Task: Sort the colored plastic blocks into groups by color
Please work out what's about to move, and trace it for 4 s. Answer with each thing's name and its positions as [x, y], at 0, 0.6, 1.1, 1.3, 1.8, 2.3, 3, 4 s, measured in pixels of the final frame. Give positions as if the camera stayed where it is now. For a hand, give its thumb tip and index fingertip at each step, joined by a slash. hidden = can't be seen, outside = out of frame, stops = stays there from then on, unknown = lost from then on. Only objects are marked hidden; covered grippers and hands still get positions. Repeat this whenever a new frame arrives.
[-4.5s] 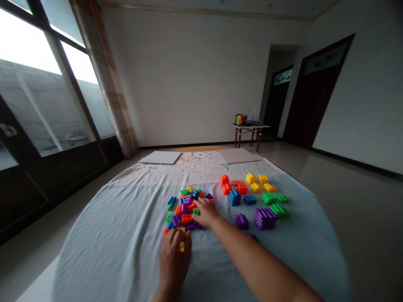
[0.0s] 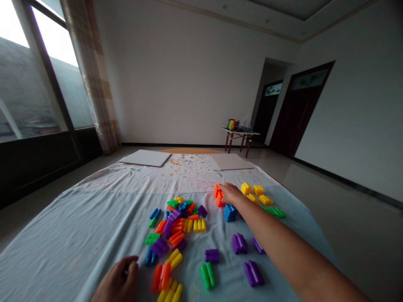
orange block: [177, 239] [176, 240] [190, 253] [189, 251] [196, 254] [207, 198] [206, 198] [210, 198]
right hand: [224, 198]/[219, 191] [177, 248]/[173, 237] [191, 265]/[188, 254] [185, 262]/[187, 250] [201, 262]/[189, 248] [212, 203]/[202, 194] [207, 197]/[203, 197] [190, 244]/[187, 236]

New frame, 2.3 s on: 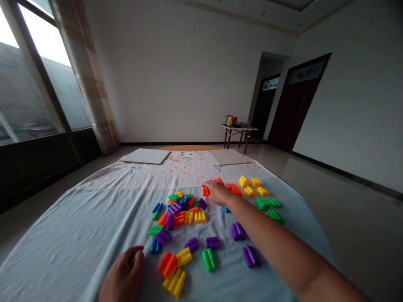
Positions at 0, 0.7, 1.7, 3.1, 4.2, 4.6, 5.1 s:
orange block: [167, 264] [167, 264] [167, 264] [167, 264] [196, 240] [196, 229] [208, 186]
right hand: [211, 196]/[201, 188] [206, 191]/[202, 191] [191, 234]/[189, 227] [185, 233]/[181, 228] [203, 237]/[196, 228] [200, 233]/[189, 222] [213, 188]/[208, 188]

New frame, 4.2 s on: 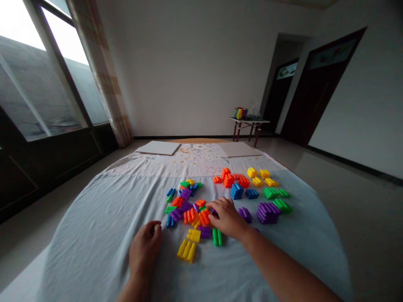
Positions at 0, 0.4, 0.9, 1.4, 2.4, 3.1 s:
orange block: [205, 218] [205, 209] [217, 175] [220, 176] [228, 178] [228, 178]
purple block: [223, 226] [223, 226] [223, 226] [223, 226] hidden [210, 232]
purple block: hidden hidden [216, 212] [216, 212] [210, 222] [203, 227]
right hand: [211, 216]/[205, 209] [208, 214]/[199, 203] [221, 176]/[216, 176] [211, 180]/[205, 176] [208, 233]/[207, 215] [212, 237]/[205, 225]

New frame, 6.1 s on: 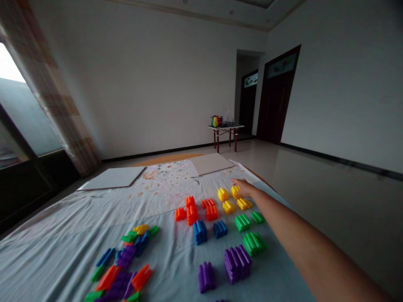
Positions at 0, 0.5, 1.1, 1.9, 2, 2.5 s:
purple block: hidden outside outside [219, 290] [236, 281] [245, 292]
right hand: [240, 192]/[230, 181] [219, 218]/[207, 209] outside outside/[208, 291] outside/[226, 281] outside/[237, 289]

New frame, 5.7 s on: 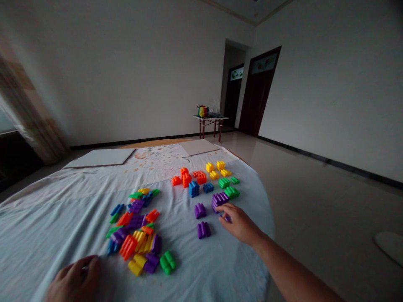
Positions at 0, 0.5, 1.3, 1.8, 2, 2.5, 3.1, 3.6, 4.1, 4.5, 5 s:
purple block: [156, 244] [156, 244] [157, 249] [170, 241] [171, 241] [218, 218] [225, 220] stops
left hand: [94, 256]/[95, 259] [96, 256]/[95, 260] [95, 261]/[99, 261] [94, 262]/[99, 262] [94, 262]/[99, 261] [95, 259]/[97, 261] [94, 260]/[97, 262] [95, 261]/[98, 262] [94, 263]/[98, 264] [94, 263]/[98, 264] [138, 270]/[145, 254]
right hand: [220, 219]/[213, 210] [209, 221]/[197, 203] [153, 258]/[143, 247] [172, 246]/[157, 240] [173, 245]/[160, 241] [225, 225]/[212, 211] [238, 222]/[225, 210] [223, 221]/[215, 213] [153, 295]/[148, 267] [153, 279]/[148, 266] [153, 268]/[146, 257]

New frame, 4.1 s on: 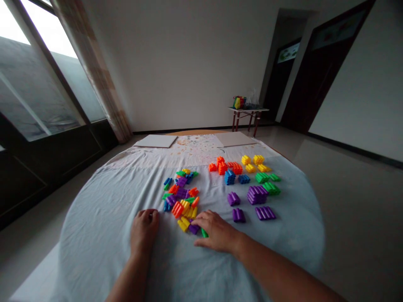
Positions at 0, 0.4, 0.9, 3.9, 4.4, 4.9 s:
yellow block: [183, 223] [183, 223] [184, 222] [264, 165] [266, 163] [269, 161]
purple block: [194, 228] [194, 227] [193, 221] hidden [193, 218] [193, 218]
left hand: [157, 211]/[158, 213] [157, 211]/[158, 213] [185, 225]/[189, 216] unknown
right hand: [195, 246]/[191, 226] [195, 236]/[191, 225] [194, 228]/[190, 219] [265, 164]/[266, 166] [259, 154]/[255, 157] [207, 203]/[204, 207]

